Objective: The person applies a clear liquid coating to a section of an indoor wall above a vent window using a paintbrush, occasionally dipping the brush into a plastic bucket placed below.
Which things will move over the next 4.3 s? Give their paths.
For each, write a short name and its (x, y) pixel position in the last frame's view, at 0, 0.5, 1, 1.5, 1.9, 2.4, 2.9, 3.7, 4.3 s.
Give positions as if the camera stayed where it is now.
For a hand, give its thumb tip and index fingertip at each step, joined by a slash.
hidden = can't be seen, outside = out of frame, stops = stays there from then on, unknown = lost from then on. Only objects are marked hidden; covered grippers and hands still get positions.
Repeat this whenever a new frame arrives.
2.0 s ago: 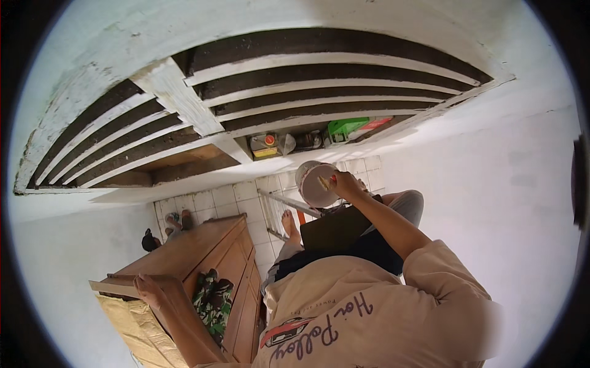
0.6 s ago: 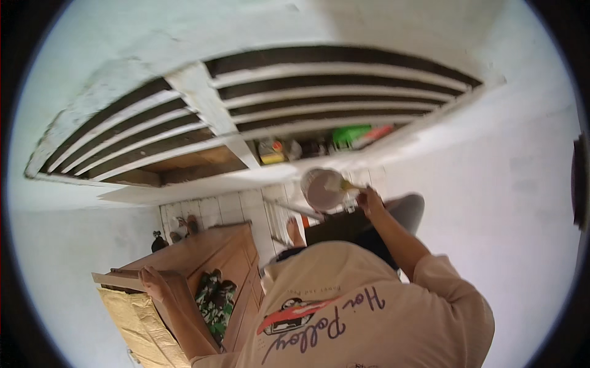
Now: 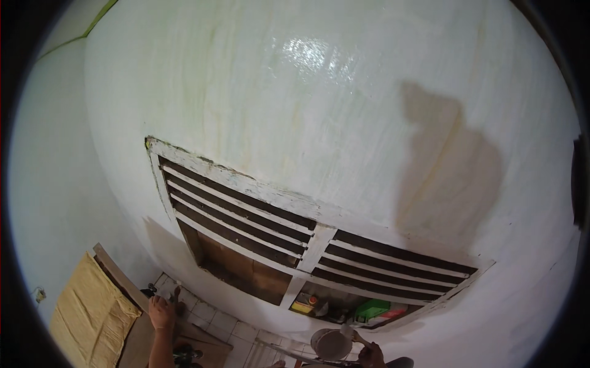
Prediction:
wooden-handled paintbrush: (358, 338) (347, 276) outside outside outside outside outside outside outside
right hand: (373, 339)/(369, 347) (375, 277)/(368, 283) (326, 12)/(309, 9) outside outside outside outside outside outside

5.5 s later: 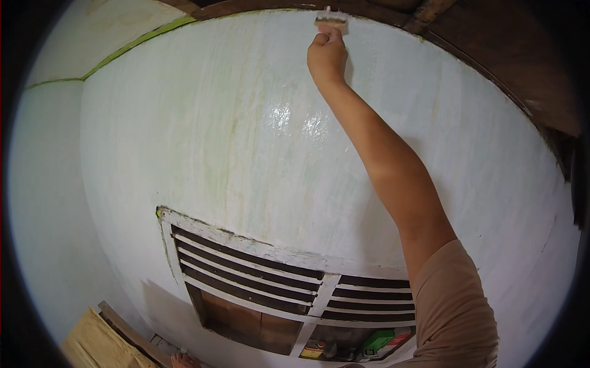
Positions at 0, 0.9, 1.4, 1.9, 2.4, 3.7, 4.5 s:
wooden-handled paintbrush: (331, 27) (367, 42) (433, 65) (450, 99) (475, 86) (471, 92) (494, 99)
right hand: (321, 37)/(320, 30) (364, 55)/(359, 50) (436, 77)/(426, 69) (465, 117)/(455, 107) (482, 110)/(482, 97) (478, 109)/(479, 95) (497, 115)/(498, 102)

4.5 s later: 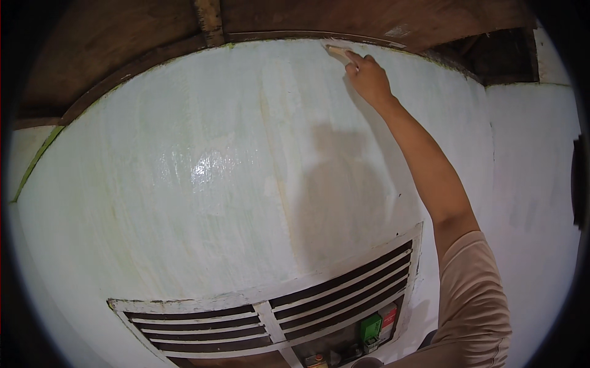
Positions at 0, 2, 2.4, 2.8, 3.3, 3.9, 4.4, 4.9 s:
wooden-handled paintbrush: (340, 54) (431, 69) (419, 64) (387, 60) (404, 59) (359, 55) (338, 78) (312, 113)
right hand: (350, 68)/(348, 55) (435, 73)/(436, 72) (423, 66)/(423, 67) (397, 63)/(393, 62) (414, 64)/(411, 60) (372, 59)/(368, 57) (351, 86)/(349, 79) (327, 128)/(325, 114)

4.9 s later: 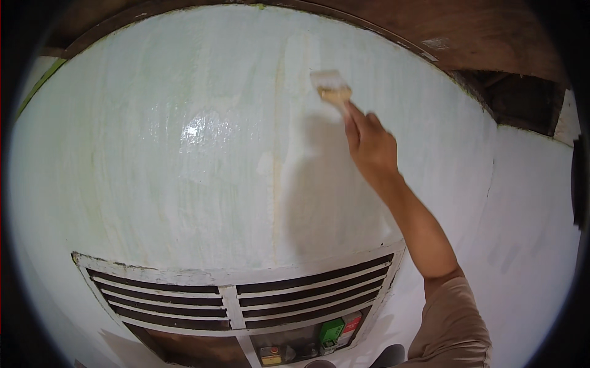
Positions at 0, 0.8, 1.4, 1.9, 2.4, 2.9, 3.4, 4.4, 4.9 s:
wooden-handled paintbrush: (336, 97) (314, 116) (315, 186) (307, 276) (324, 163) (326, 358) (335, 366) outside (335, 360)
right hand: (349, 116)/(350, 101) (325, 133)/(329, 117) (321, 219)/(321, 194) (326, 293)/(323, 279) (354, 189)/(352, 182) (334, 355)/(335, 357) outside outside (347, 356)/(347, 363)

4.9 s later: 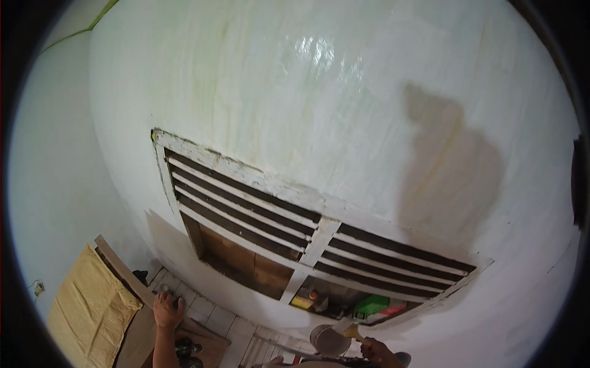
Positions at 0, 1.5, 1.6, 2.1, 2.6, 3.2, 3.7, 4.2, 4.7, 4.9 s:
wooden-handled paintbrush: (354, 334) outside outside outside outside (234, 8) outside (205, 72) (245, 27) (211, 107)
right hand: (366, 337)/(361, 343) outside outside outside outside (223, 9)/(222, 20) outside/(229, 7) (197, 76)/(192, 95) (226, 42)/(228, 59) (200, 113)/(197, 128)

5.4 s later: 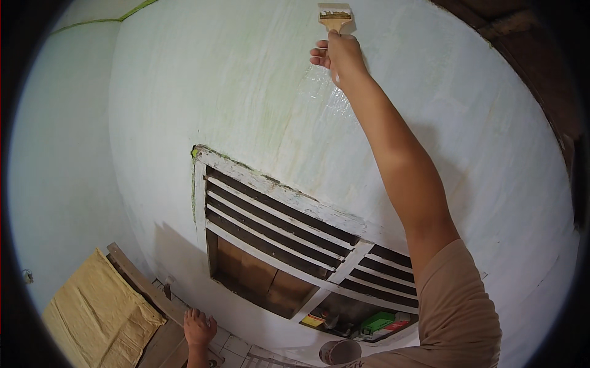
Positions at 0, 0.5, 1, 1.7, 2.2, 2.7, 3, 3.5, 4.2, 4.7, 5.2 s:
wooden-handled paintbrush: (335, 24) (287, 141) (336, 76) (296, 132) (292, 125) (290, 147) (282, 199) (294, 200) (290, 273) (361, 352) hidden
left hand: (211, 318)/(205, 320) (210, 318)/(204, 319) (210, 319)/(204, 318) (210, 318)/(204, 318) (209, 317)/(204, 317) (209, 318)/(204, 319) (207, 318)/(203, 319) (206, 317)/(202, 319) (202, 317)/(197, 318) (189, 317)/(185, 318) (185, 315)/(181, 315)
right hand: (335, 34)/(317, 43) (282, 143)/(272, 153) (321, 83)/(308, 98) (284, 142)/(276, 158) (278, 139)/(272, 154) (277, 165)/(270, 177) (273, 206)/(265, 217) (282, 207)/(274, 218) (295, 288)/(290, 296) (366, 356)/(365, 356) (335, 362)/(335, 361)

